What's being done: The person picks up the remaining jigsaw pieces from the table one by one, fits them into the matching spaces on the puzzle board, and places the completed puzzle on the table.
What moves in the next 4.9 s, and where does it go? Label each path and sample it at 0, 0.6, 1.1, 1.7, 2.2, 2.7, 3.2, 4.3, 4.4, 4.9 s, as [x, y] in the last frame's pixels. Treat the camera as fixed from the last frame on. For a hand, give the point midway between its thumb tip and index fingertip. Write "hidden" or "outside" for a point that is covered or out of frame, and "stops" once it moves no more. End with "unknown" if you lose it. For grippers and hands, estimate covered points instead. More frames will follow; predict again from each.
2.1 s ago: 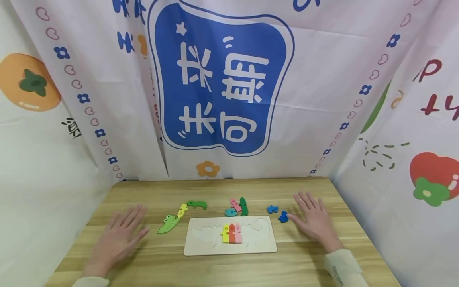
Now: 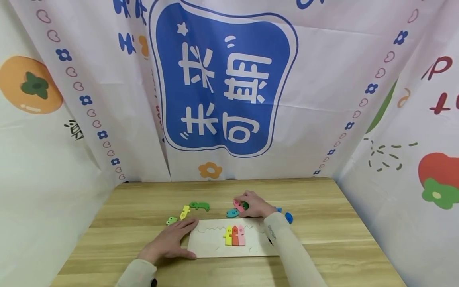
pink puzzle piece: [239, 206] [240, 205] [243, 206] [241, 206] [242, 208] [242, 209] [243, 201] [248, 204] [249, 206] [251, 223]
dark green puzzle piece: [245, 206] [251, 211] [254, 211] hidden hidden hidden [256, 208] stops
right hand: [230, 206] [236, 206] [241, 207] [235, 204] [233, 207] [234, 207] [234, 200] [240, 204] [241, 205] [243, 222]

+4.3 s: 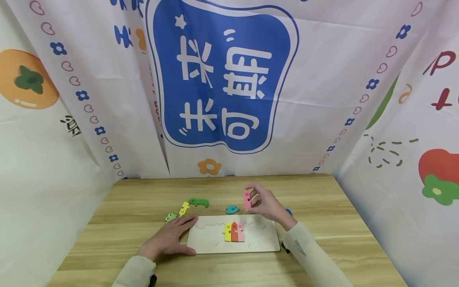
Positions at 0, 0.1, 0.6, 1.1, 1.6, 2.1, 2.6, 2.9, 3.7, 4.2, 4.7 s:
pink puzzle piece: [247, 200] [248, 202] [250, 219] [248, 228] [247, 229] stops
right hand: [239, 200] [240, 202] [242, 218] [239, 228] [238, 230] [238, 232] [238, 232] [238, 233] [238, 233] [239, 230] [248, 205]

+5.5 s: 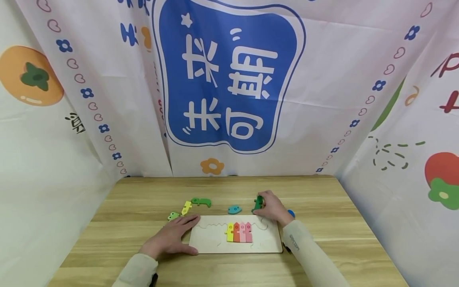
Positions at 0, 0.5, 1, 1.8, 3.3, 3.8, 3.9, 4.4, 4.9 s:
dark green puzzle piece: [258, 204] [258, 204] [258, 200] [255, 200] [257, 219] [256, 233] stops
right hand: [249, 202] [249, 202] [250, 200] [246, 198] [249, 217] [247, 231] [247, 231] stops

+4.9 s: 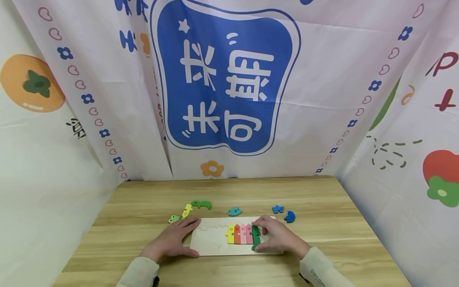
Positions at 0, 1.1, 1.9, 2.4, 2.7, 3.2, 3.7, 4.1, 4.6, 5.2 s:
blue puzzle piece with tab: [278, 210] [278, 210] [278, 210] [277, 208] [276, 208] [274, 203] [273, 201] [270, 202] [270, 201] [273, 202]
right hand: [246, 236] [245, 237] [270, 204] [268, 208] [265, 209] [266, 202] stops

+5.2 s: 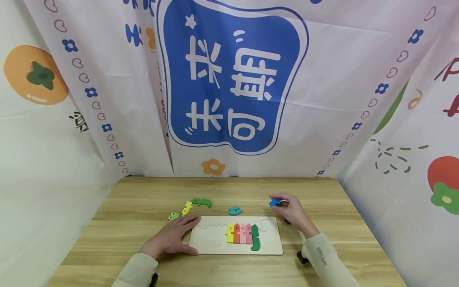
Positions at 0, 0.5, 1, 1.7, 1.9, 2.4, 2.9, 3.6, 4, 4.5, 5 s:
blue puzzle piece with tab: [275, 203] [274, 198] [271, 200] [271, 200] [268, 206] [264, 228] [264, 235] stops
right hand: [265, 201] [266, 196] [264, 198] [263, 198] [260, 204] [257, 226] [256, 234] stops

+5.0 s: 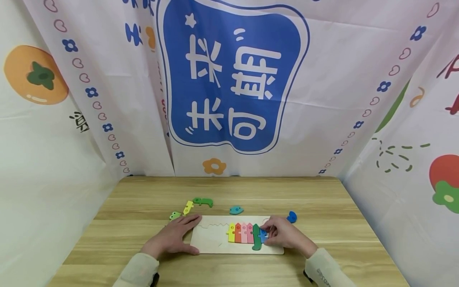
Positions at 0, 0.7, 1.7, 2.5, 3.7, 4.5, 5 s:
teal puzzle piece: [237, 210] [237, 210] [237, 210] [237, 210] [236, 211] [258, 208] [258, 208]
right hand: [255, 236] [255, 236] [255, 235] [244, 212] [233, 210] [256, 208] [254, 208]

